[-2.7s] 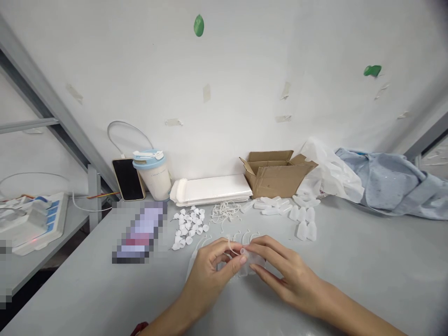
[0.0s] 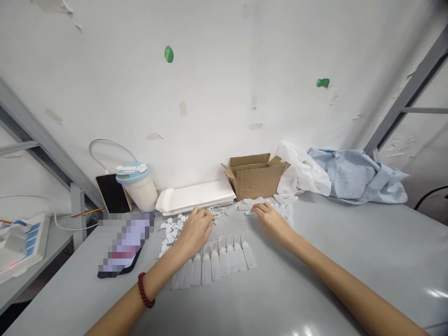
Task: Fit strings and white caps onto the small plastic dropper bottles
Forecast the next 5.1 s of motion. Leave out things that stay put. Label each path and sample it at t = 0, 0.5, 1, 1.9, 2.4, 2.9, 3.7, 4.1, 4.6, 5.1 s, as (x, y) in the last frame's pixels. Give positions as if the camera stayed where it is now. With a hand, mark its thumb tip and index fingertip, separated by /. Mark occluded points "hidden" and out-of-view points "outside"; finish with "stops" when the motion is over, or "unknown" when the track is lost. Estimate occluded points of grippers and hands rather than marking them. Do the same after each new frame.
small translucent dropper bottle: (253, 211) (254, 215) (237, 228) (233, 244) (233, 244) (234, 243) (258, 247) (255, 254) stops
short white string: hidden (216, 217) (208, 225) (212, 250) (215, 238) (222, 231) hidden hidden (246, 233) hidden
left hand: (210, 223)/(216, 223) (215, 219)/(218, 222) (211, 225)/(210, 228) (222, 240)/(223, 244) (232, 252)/(234, 239) (228, 248)/(228, 233) (261, 257)/(262, 241) (256, 264)/(259, 248) (247, 253)/(248, 239) (206, 215)/(212, 215)
right hand: (264, 215)/(251, 215) (264, 217)/(253, 216) (243, 233)/(234, 225) (238, 251)/(227, 239) (238, 252)/(226, 235) (237, 253)/(229, 239) (267, 235)/(265, 246) (264, 242)/(267, 252) (257, 227)/(252, 235) (242, 231)/(236, 231)

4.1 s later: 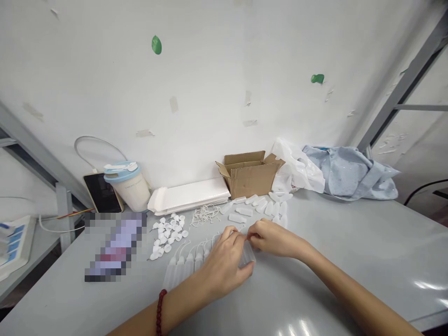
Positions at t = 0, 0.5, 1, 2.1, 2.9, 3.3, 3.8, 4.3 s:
small translucent dropper bottle: (237, 218) (237, 218) (233, 223) (239, 223) (229, 239) (226, 244) (226, 244) (223, 248)
short white string: hidden hidden hidden (208, 206) (219, 247) (218, 248) (220, 250) (212, 246)
left hand: (249, 263)/(252, 247) (240, 252)/(241, 238) (199, 214)/(205, 214) (207, 207)/(209, 210) (209, 250)/(209, 260) (208, 252)/(210, 260) (212, 254)/(212, 264) (218, 258)/(219, 250)
right hand: (258, 240)/(261, 251) (251, 226)/(246, 234) (236, 230)/(230, 230) (246, 224)/(232, 218) (232, 237)/(225, 234) (230, 241)/(223, 237) (229, 244)/(222, 238) (228, 253)/(218, 243)

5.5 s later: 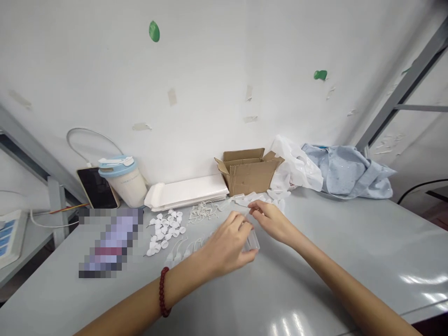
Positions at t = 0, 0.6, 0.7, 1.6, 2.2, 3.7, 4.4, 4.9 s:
small translucent dropper bottle: (252, 239) (255, 248) stops
small translucent dropper bottle: hidden hidden hidden (244, 202) (226, 202) (215, 239) (213, 246) (197, 281)
short white string: (249, 214) hidden hidden (246, 227) stops
short white string: hidden hidden hidden hidden (213, 206) (202, 238) (200, 247) hidden
left hand: (256, 250)/(255, 236) (258, 257)/(255, 246) (258, 258)/(256, 246) (205, 212)/(210, 215) (210, 209)/(213, 216) (203, 237)/(203, 247) (201, 235)/(201, 255) (199, 289)/(195, 264)
right hand: (255, 212)/(247, 210) (256, 225)/(248, 231) (256, 226)/(247, 232) (250, 209)/(241, 205) (225, 207)/(220, 209) (216, 243)/(222, 239) (209, 253)/(207, 243) (196, 267)/(191, 271)

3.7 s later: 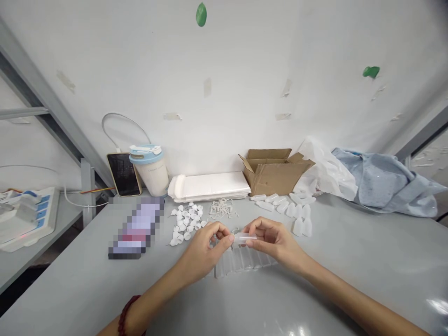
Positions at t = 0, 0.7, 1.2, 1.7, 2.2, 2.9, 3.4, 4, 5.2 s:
small translucent dropper bottle: (245, 239) (247, 246) (234, 281) (237, 280) (233, 289) (231, 292) (230, 293) (239, 272) (227, 317)
short white string: (230, 235) (232, 244) hidden hidden hidden (223, 271) (223, 276) stops
left hand: (232, 235)/(231, 245) (235, 233)/(233, 254) (232, 289)/(232, 262) (229, 290)/(240, 277) (230, 293)/(238, 270) (217, 273)/(228, 267) (223, 277)/(221, 279) (215, 286)/(227, 290) (220, 325)/(230, 299)
right hand: (248, 243)/(252, 239) (242, 253)/(239, 242) (236, 267)/(226, 268) (239, 262)/(229, 254) (234, 275)/(226, 278) (232, 277)/(225, 276) (230, 276)/(226, 282) (238, 252)/(236, 264) (230, 287)/(231, 286)

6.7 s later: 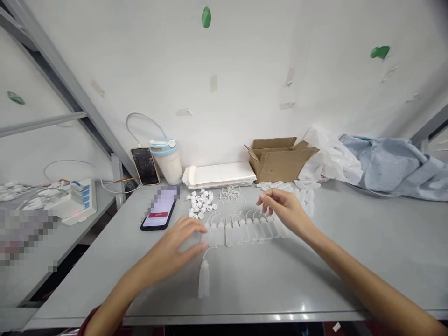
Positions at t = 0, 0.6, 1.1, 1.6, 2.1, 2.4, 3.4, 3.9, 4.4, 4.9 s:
small translucent dropper bottle: hidden (265, 187) (265, 188) (253, 208) (242, 225) (245, 226) (243, 228) (241, 230) (247, 234) (242, 249)
short white string: hidden hidden (218, 186) (222, 210) (230, 218) (232, 220) (234, 226) (226, 230) (239, 215) hidden
left hand: (202, 244)/(209, 237) (230, 196)/(233, 197) (220, 186)/(220, 187) (227, 209)/(225, 207) (235, 217)/(236, 218) (238, 221)/(239, 221) (237, 227)/(244, 229) (241, 228)/(232, 243) (245, 236)/(249, 223) (242, 256)/(251, 237)
right hand: (261, 195)/(260, 206) (271, 194)/(262, 191) (278, 196)/(268, 190) (259, 211)/(249, 203) (253, 229)/(240, 222) (254, 228)/(241, 220) (250, 233)/(238, 220) (247, 236)/(237, 223) (248, 224)/(236, 223) (245, 236)/(232, 241)

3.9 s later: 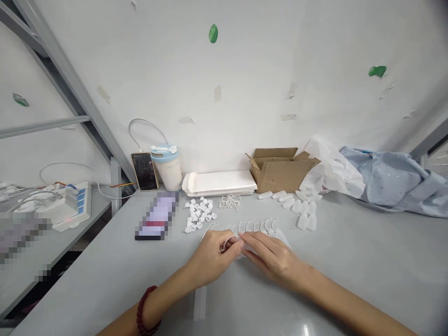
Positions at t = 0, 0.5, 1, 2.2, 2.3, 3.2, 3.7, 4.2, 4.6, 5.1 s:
small translucent dropper bottle: (242, 243) (248, 248) (244, 265) (211, 299) stops
short white string: (227, 244) (240, 228) hidden (219, 261) stops
short white string: hidden hidden hidden hidden hidden hidden hidden hidden (237, 201) (229, 214)
left hand: (243, 242)/(232, 258) (246, 251)/(251, 237) (243, 273)/(253, 253) (204, 318)/(223, 285) (203, 317)/(222, 284) (199, 313)/(220, 282) (212, 302)/(222, 273) (239, 204)/(237, 205) (235, 202)/(237, 207) (230, 216)/(233, 218)
right hand: (249, 250)/(238, 236) (250, 238)/(237, 236) (247, 251)/(233, 256) (243, 251)/(239, 259) (243, 251)/(239, 259) (244, 248)/(240, 256) (248, 238)/(243, 246) (270, 204)/(261, 200) (276, 206)/(261, 197) (277, 207)/(262, 203)

